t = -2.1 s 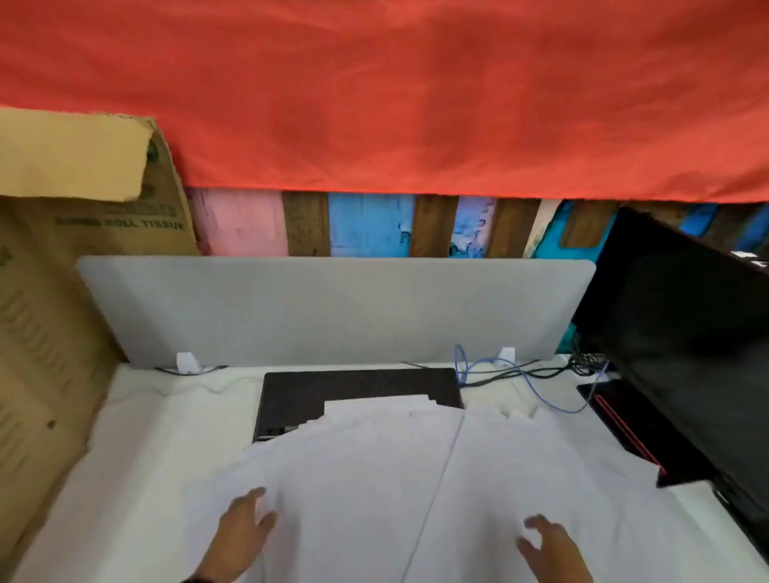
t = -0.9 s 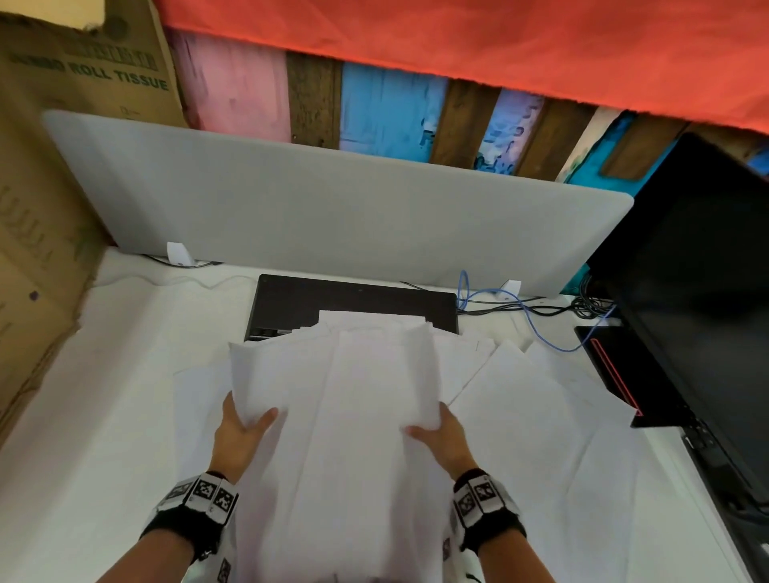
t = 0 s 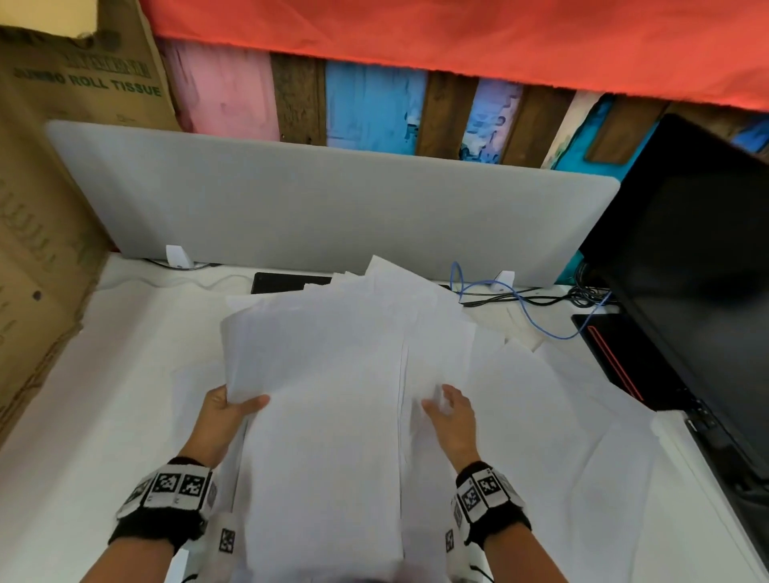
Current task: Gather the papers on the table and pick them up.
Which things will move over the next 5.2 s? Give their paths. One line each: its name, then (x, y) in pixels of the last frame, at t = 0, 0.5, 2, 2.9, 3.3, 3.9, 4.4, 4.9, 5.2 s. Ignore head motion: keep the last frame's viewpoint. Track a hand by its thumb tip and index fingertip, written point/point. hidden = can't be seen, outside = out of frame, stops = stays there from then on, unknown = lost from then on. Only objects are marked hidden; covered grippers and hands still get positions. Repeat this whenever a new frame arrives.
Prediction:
stack of white paper sheets: (336, 427) (336, 441) (344, 333) (411, 440) (388, 445) (399, 423) (415, 283) (388, 336) (386, 336)
left hand: (267, 401)/(269, 383) (293, 414)/(256, 372) (301, 329)/(278, 299) (337, 405)/(303, 376) (356, 413)/(343, 393) (350, 408)/(349, 390) (352, 329)/(341, 287) (334, 338)/(330, 292) (341, 332)/(332, 307)
right hand: (422, 401)/(440, 385) (362, 429)/(391, 400) (386, 343)/(391, 328) (514, 431)/(523, 432) (434, 423)/(456, 384) (434, 399)/(448, 389) (455, 329)/(468, 299) (438, 339)/(445, 308) (425, 334)/(436, 310)

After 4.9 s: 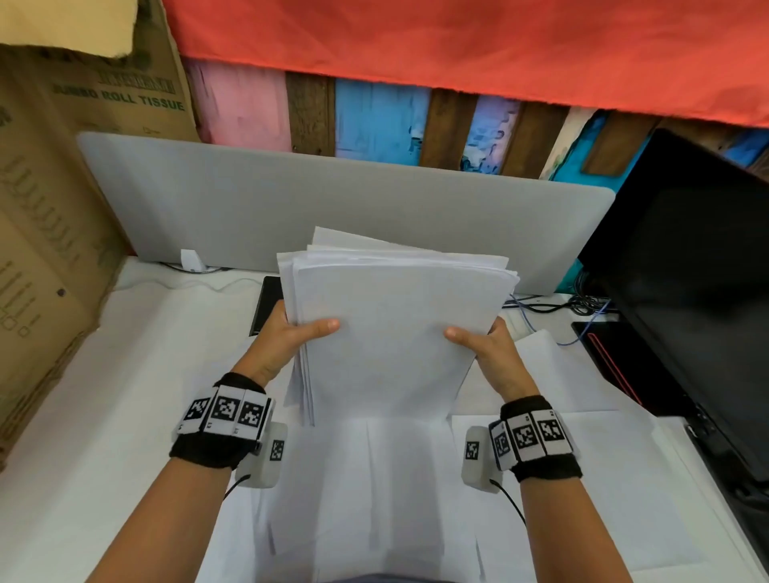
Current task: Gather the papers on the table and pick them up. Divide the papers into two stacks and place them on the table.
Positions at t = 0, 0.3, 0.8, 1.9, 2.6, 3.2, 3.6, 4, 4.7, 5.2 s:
stack of white paper sheets: (390, 331) (389, 333) (385, 338) (376, 419) (367, 432) (356, 420) (357, 419) (355, 413) (362, 426) (371, 421)
left hand: (339, 325)/(337, 287) (346, 326)/(338, 303) (330, 301)/(321, 282) (333, 422)/(332, 412) (321, 433)/(318, 419) (316, 425)/(320, 414) (316, 428)/(317, 417) (314, 425)/(317, 416) (318, 429)/(320, 417) (296, 386)/(326, 398)
right hand: (437, 332)/(444, 305) (426, 330)/(436, 307) (450, 307)/(459, 294) (545, 437)/(575, 434) (573, 472)/(604, 480) (513, 436)/(531, 439) (554, 399)/(555, 402) (498, 401)/(518, 397) (570, 405)/(575, 399) (466, 394)/(469, 380)

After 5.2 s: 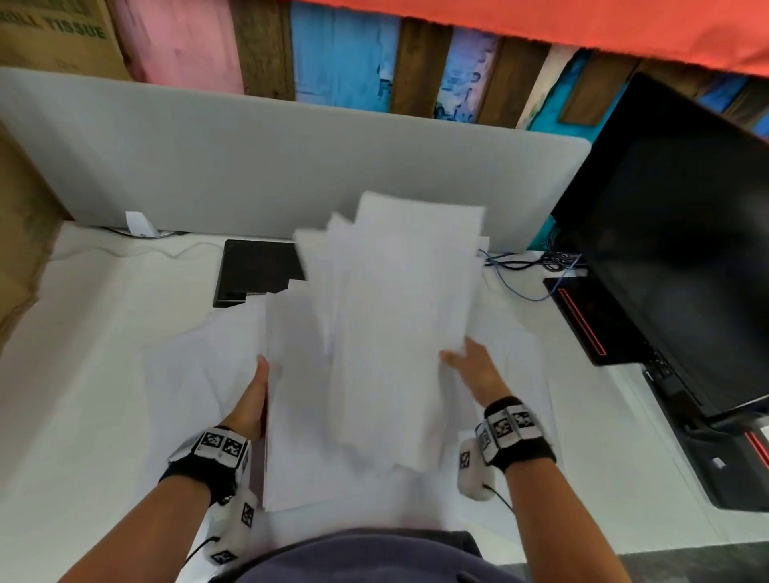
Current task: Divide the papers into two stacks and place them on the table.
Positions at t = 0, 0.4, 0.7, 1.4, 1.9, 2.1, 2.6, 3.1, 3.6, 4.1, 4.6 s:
stack of white paper sheets: (348, 385) (349, 389) (363, 307) (368, 236) (363, 298) (360, 301) (353, 294) (353, 301) (350, 304) (330, 335) (334, 371)
left hand: (267, 354)/(300, 365) (301, 379)/(290, 358) (298, 328)/(292, 307) (298, 293)/(286, 276) (304, 296)/(293, 250) (319, 316)/(300, 284) (313, 297)/(295, 268) (256, 175)/(277, 179) (308, 292)/(287, 264) (287, 374)/(281, 359) (289, 403)/(286, 393)
right hand: (443, 352)/(446, 339) (408, 379)/(409, 372) (400, 339)/(407, 321) (417, 300)/(433, 267) (410, 291)/(426, 255) (395, 329)/(403, 302) (395, 299)/(402, 282) (461, 186)/(435, 205) (392, 305)/(398, 292) (509, 381)/(552, 392) (515, 414)/(568, 432)

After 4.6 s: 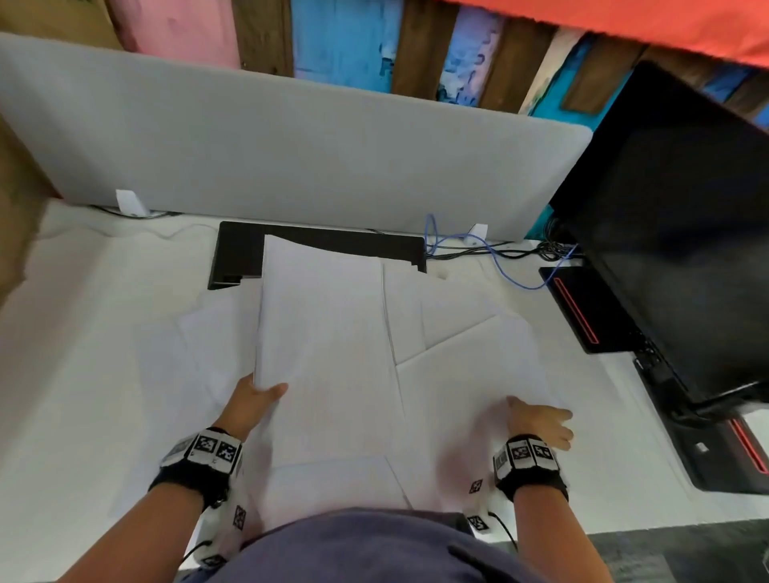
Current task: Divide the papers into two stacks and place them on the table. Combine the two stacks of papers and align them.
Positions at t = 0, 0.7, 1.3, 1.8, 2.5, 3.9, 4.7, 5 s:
stack of white paper sheets: (330, 355) (328, 352) (316, 344) (361, 315) (360, 263) (446, 272) (411, 336) (422, 326)
left hand: (286, 386)/(282, 376) (283, 386)/(279, 373) (277, 378)/(274, 368) (290, 348)/(300, 353) (306, 315)/(299, 287) (252, 379)/(191, 367) (261, 364)/(259, 355) (229, 348)/(232, 347)
right hand: (509, 399)/(560, 417) (430, 371)/(440, 361) (523, 329)/(535, 325) (424, 329)/(432, 320) (407, 303)/(418, 282) (470, 310)/(471, 304) (448, 357)/(450, 355) (457, 350)/(461, 346)

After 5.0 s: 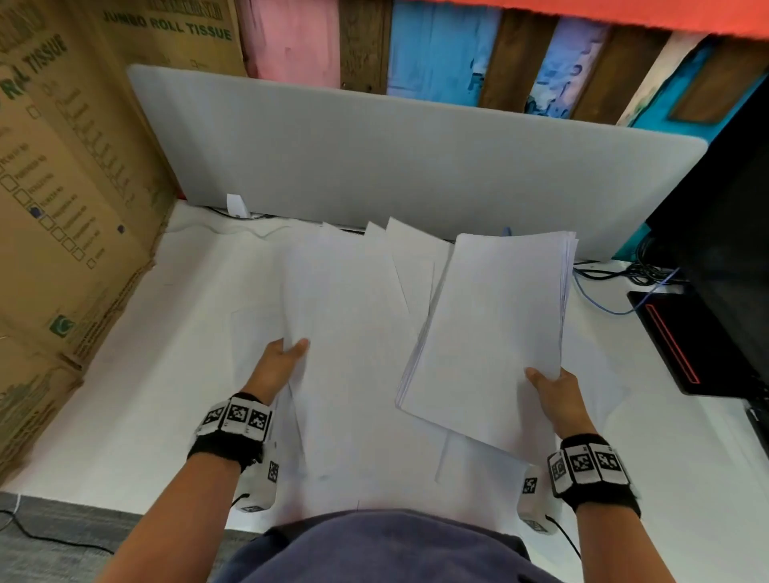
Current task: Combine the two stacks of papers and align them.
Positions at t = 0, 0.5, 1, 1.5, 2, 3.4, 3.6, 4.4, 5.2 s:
stack of white paper sheets: (490, 340) (490, 340) (494, 341) (497, 347) (493, 360) (448, 308) (453, 260) (455, 305) (426, 298)
left hand: (308, 339)/(309, 339) (318, 363)/(297, 338) (327, 366)/(303, 345) (367, 376)/(360, 357) (388, 381)/(385, 363) (397, 330)/(388, 301) (399, 312)/(391, 283) (385, 200)/(372, 180) (381, 306)/(375, 287)
right hand: (528, 369)/(531, 366) (527, 368)/(532, 366) (534, 368)/(539, 365) (535, 374)/(538, 372) (533, 384)/(536, 381) (501, 312)/(502, 298) (489, 310)/(503, 290) (562, 223)/(568, 198) (457, 323)/(465, 315)

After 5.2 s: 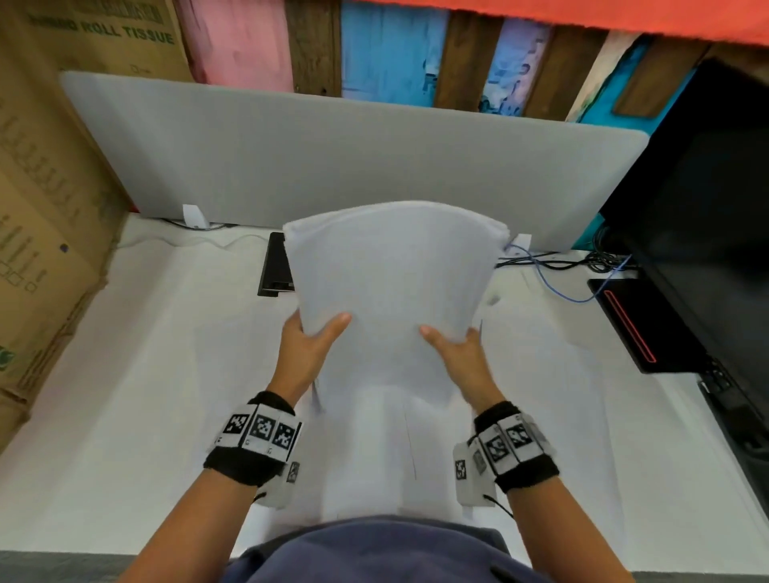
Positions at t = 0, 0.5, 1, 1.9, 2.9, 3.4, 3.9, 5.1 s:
stack of white paper sheets: (390, 301) (389, 333) (370, 357) (366, 353) (368, 364) (408, 306) (406, 294) (423, 295)
left hand: (346, 313)/(339, 293) (339, 360)/(336, 340) (322, 388)/(315, 374) (317, 389)/(313, 376) (335, 377)/(333, 363) (288, 306)/(333, 308) (334, 314)/(330, 276) (342, 217)/(311, 195)
right hand: (424, 324)/(430, 315) (514, 360)/(530, 352) (524, 408)/(552, 410) (590, 384)/(598, 385) (532, 317)/(543, 313) (448, 342)/(459, 327) (458, 332)/(472, 346) (526, 214)/(511, 229)

